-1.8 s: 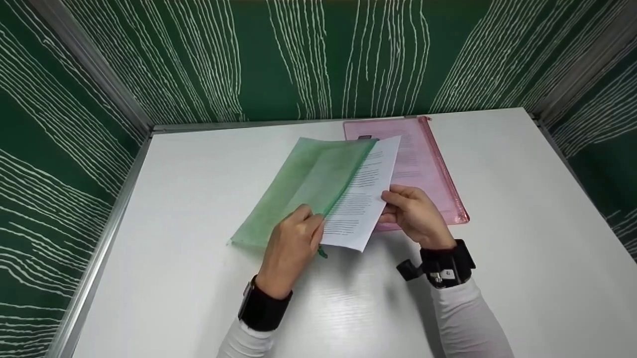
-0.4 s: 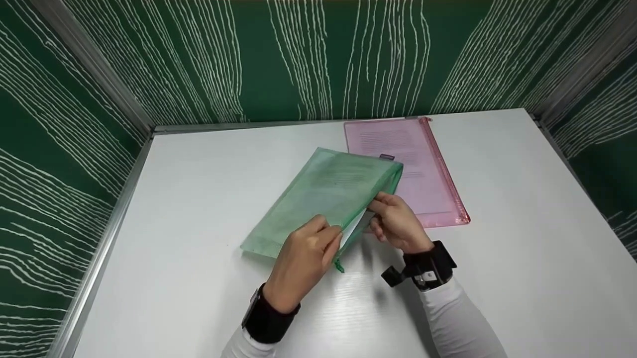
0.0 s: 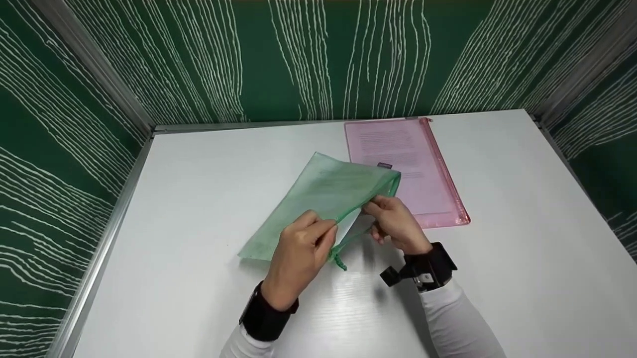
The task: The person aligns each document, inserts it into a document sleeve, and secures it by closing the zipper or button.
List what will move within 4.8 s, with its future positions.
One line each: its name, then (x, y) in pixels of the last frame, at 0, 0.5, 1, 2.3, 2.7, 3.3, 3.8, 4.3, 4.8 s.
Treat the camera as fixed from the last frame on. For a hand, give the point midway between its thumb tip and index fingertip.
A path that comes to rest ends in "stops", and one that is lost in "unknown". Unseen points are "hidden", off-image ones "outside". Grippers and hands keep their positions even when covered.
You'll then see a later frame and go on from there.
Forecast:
green mesh zipper document sleeve: (318, 204) (330, 201) (334, 200) (334, 204) stops
left hand: (348, 228) (342, 215) (337, 222) (351, 224) (351, 227) (349, 224) (350, 221) (349, 219) (345, 217)
right hand: (373, 203) (363, 234) (363, 218) (355, 233) (361, 229) (358, 228) (359, 226) (364, 225) (365, 222)

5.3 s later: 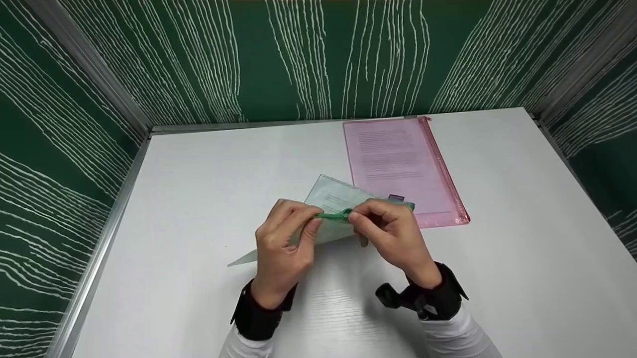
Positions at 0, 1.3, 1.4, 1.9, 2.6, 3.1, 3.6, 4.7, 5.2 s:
green mesh zipper document sleeve: (329, 211) (324, 220) (324, 220) (321, 219) (317, 219) (314, 216) (313, 216) (310, 213) (308, 213)
white printed paper document: (331, 209) (326, 220) (326, 220) (323, 219) (319, 220) (316, 217) (315, 217) (312, 214) (310, 214)
left hand: (337, 213) (306, 205) (306, 204) (293, 200) (276, 198) (262, 198) (260, 198) (250, 195) (245, 196)
right hand: (365, 219) (373, 216) (373, 216) (376, 213) (381, 210) (386, 205) (389, 203) (397, 198) (401, 196)

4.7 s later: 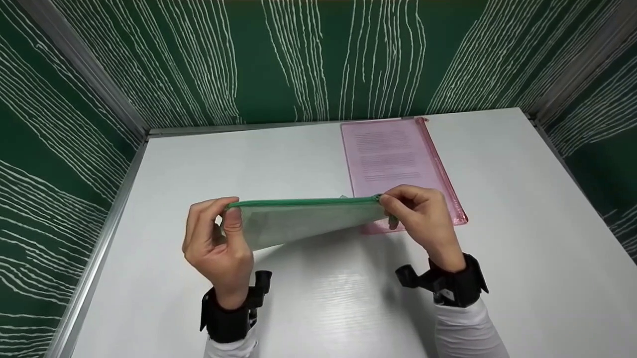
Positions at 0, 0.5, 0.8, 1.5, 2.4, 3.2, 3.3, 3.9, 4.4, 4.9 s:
left hand: (248, 200) (244, 201) (236, 199) (228, 199) (224, 200) (214, 201) (212, 200) (216, 199) (218, 200) (235, 207)
right hand: (395, 200) (399, 198) (406, 195) (413, 191) (418, 188) (425, 185) (425, 184) (427, 183) (416, 189) (376, 212)

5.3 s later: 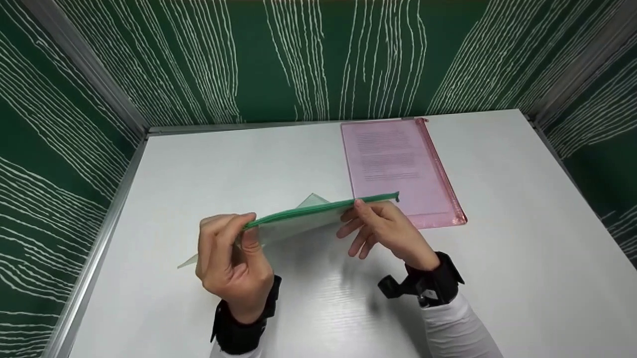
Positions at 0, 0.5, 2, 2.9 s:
green mesh zipper document sleeve: (299, 219) (304, 221) (369, 207) (364, 206)
white printed paper document: (301, 220) (306, 218) (366, 198) (361, 194)
left hand: (268, 218) (341, 258) (328, 215) (309, 227)
right hand: (359, 211) (367, 201) (418, 190) (421, 184)

